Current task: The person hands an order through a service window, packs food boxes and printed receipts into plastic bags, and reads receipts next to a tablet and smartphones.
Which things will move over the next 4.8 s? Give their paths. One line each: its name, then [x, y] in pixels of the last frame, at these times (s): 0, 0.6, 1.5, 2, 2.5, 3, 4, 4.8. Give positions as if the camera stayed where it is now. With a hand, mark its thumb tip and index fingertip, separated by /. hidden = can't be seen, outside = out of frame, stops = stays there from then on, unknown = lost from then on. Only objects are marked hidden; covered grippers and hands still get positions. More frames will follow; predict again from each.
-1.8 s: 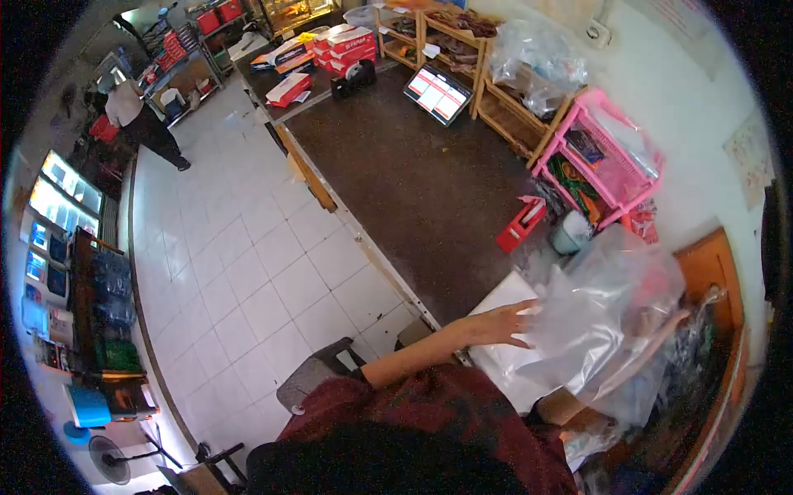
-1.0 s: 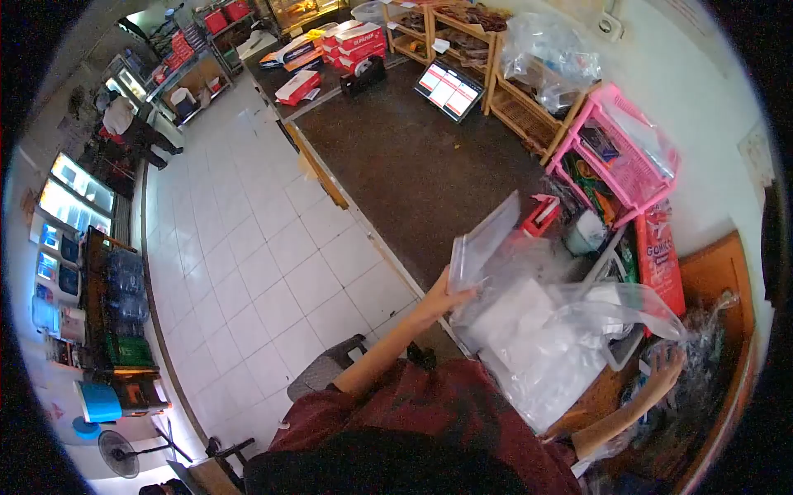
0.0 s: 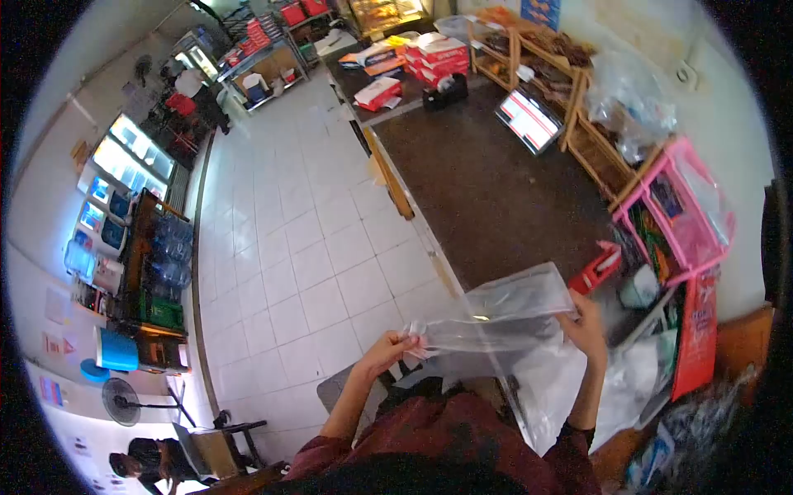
clear plastic carrier bag: [502, 316] [342, 242] [326, 114] [341, 103] [401, 196] [425, 180] [489, 257] [507, 259]
red and white food box: [379, 93] [379, 93] [379, 93] [382, 95] [459, 165] [534, 213] [493, 266] [509, 279]
printed order receipt: hidden [326, 84] [384, 95] [359, 85] [432, 154] [470, 172] stops
left hand: [415, 338]/[421, 344] [328, 236]/[334, 238] [318, 103]/[315, 96] [373, 91]/[370, 90] [430, 166]/[428, 160] [423, 181]/[423, 178] [453, 219]/[462, 216] [527, 214]/[533, 213]
right hand: [556, 311]/[560, 299] [331, 242]/[338, 239] [389, 98]/[398, 94] [392, 100]/[395, 95] [484, 174]/[488, 172] [514, 213]/[547, 189] [481, 282]/[503, 243] [507, 285]/[518, 273]

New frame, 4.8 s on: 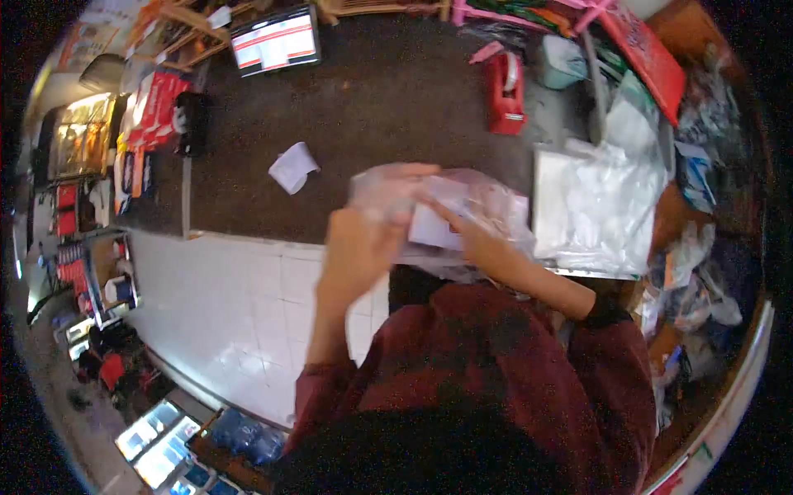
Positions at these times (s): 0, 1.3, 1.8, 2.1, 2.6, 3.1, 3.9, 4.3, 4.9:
clear plastic carrier bag: [434, 220] [458, 235] [458, 235] [458, 235] [458, 235] [458, 235] [392, 208] [409, 245] [405, 218]
red and white food box: [452, 217] [409, 201] stops
printed order receipt: [294, 167] [379, 213] [415, 98] [443, 118] [454, 131] [447, 130] stops
clear plastic packaging sleeve: [622, 161] [584, 128] [543, 141] stops
left hand: [417, 214]/[421, 195] [380, 222]/[375, 187] [408, 99]/[410, 116] [430, 82]/[442, 67] [431, 94]/[410, 78] [395, 307]/[386, 229] [310, 220]/[286, 186] [268, 130]/[267, 116] [259, 72]/[243, 60]
right hand: [465, 241]/[459, 215] [577, 148]/[584, 124] [438, 120]/[435, 121] [477, 153]/[471, 156] [485, 160]/[493, 158] [625, 134]/[640, 131] [681, 102]/[684, 91] [459, 243]/[455, 236] [454, 220]/[455, 213]

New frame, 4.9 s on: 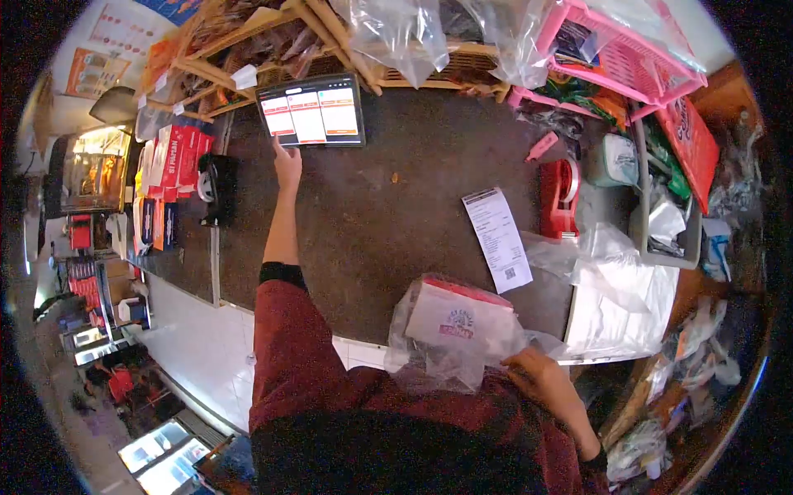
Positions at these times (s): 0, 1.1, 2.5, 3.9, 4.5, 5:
clear plastic carrier bag: [456, 337] [456, 339] [468, 343] [449, 348] [456, 324] [474, 334]
left hand: [293, 147]/[274, 132] [299, 151]/[280, 140] [442, 402]/[445, 387] [312, 142]/[293, 128] [402, 358]/[397, 303] [457, 363]/[465, 342]
right hand: [510, 373]/[511, 365] [510, 374]/[509, 363] [542, 380]/[538, 375] [504, 417]/[517, 403] [556, 376]/[572, 349] [505, 405]/[508, 369]

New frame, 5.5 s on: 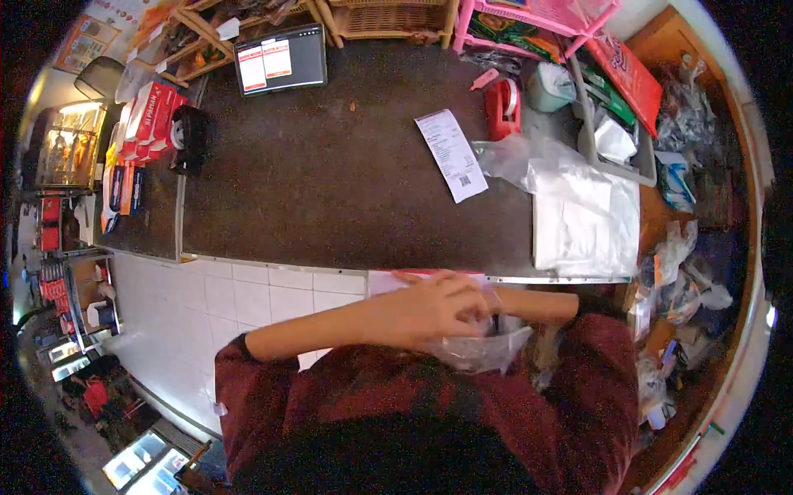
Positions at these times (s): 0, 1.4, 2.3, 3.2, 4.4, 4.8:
clear plastic carrier bag: [468, 332] [413, 231] [433, 201] [446, 215] [413, 206] [410, 204]
red and white food box: [421, 287] [444, 218] [438, 226] stops
left hand: [427, 351]/[448, 350] [379, 166]/[392, 171] [418, 223]/[420, 208] [418, 235]/[427, 220] [409, 226]/[398, 222] [410, 215]/[405, 205]
right hand: [413, 316]/[386, 287] [411, 220]/[408, 213] [550, 76]/[553, 73] [568, 80]/[565, 74] [422, 235]/[427, 216] [431, 219]/[432, 217]

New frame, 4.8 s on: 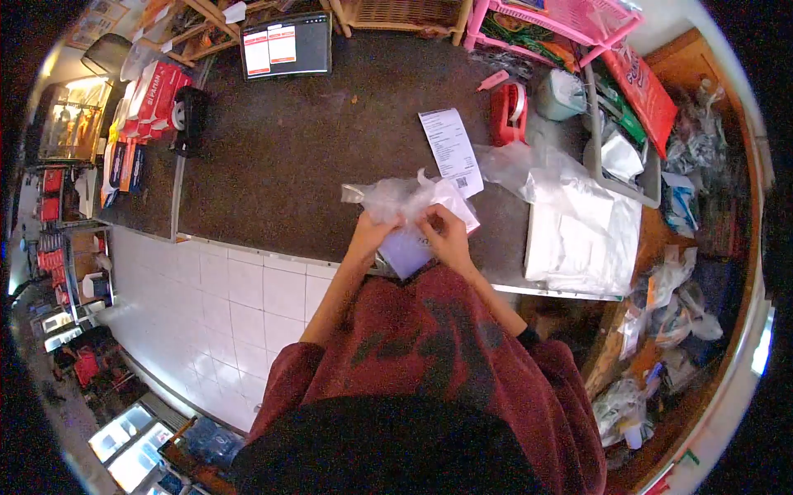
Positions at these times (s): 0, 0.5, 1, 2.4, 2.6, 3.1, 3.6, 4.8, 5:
clear plastic carrier bag: [399, 208] [401, 228] [412, 237] [417, 212] [417, 212] [394, 213] [389, 218] [386, 211] [380, 207]
printed order receipt: [451, 151] [451, 151] [451, 151] [456, 151] [466, 100] [453, 213] [464, 220] [459, 216] [461, 211]
clear plastic packaging sleeve: [543, 173] [543, 173] [543, 173] [581, 240] [582, 236] stops
left hand: [400, 216]/[397, 205] [405, 233]/[400, 226] [405, 244]/[404, 232] [439, 120]/[440, 109] [455, 91]/[453, 73] [452, 220]/[449, 192] [456, 233]/[450, 199] [460, 227]/[444, 191] [453, 195]/[438, 172]
right hand: [421, 223]/[423, 220] [426, 230]/[420, 222] [425, 237]/[421, 231] [613, 258]/[612, 233] [626, 228]/[627, 201] [521, 129]/[519, 133] [515, 176]/[517, 178] [468, 198]/[478, 214] [497, 175]/[505, 182]

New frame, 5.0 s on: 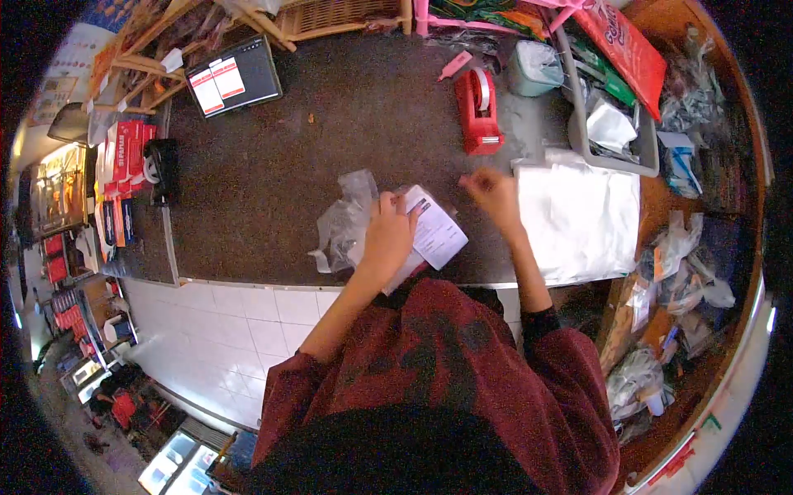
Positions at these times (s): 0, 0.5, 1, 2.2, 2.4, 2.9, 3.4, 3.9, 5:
clear plastic carrier bag: [354, 230] [362, 228] [362, 228] [486, 336] [552, 352] [652, 222] [667, 214] hidden hidden
red and white food box: [403, 247] [403, 247] [403, 247] [514, 344] [572, 360] [651, 218] hidden hidden hidden
printed order receipt: [432, 228] [446, 238] [441, 240] [522, 296] [587, 318] [662, 195] hidden hidden hidden
left hand: [422, 211]/[403, 188] [479, 144]/[489, 145] [469, 161]/[465, 160] [538, 293]/[538, 282] [585, 321]/[580, 308] [661, 209]/[650, 199] [699, 213]/[699, 196] [618, 450]/[619, 447] [588, 471]/[589, 469]
right hand: [468, 179]/[479, 183] [512, 211]/[524, 205] [472, 268]/[486, 259] [503, 359]/[514, 335] [555, 377]/[569, 357] [582, 364]/[585, 359] [563, 412]/[558, 408] [575, 480]/[574, 480] [596, 478]/[595, 477]

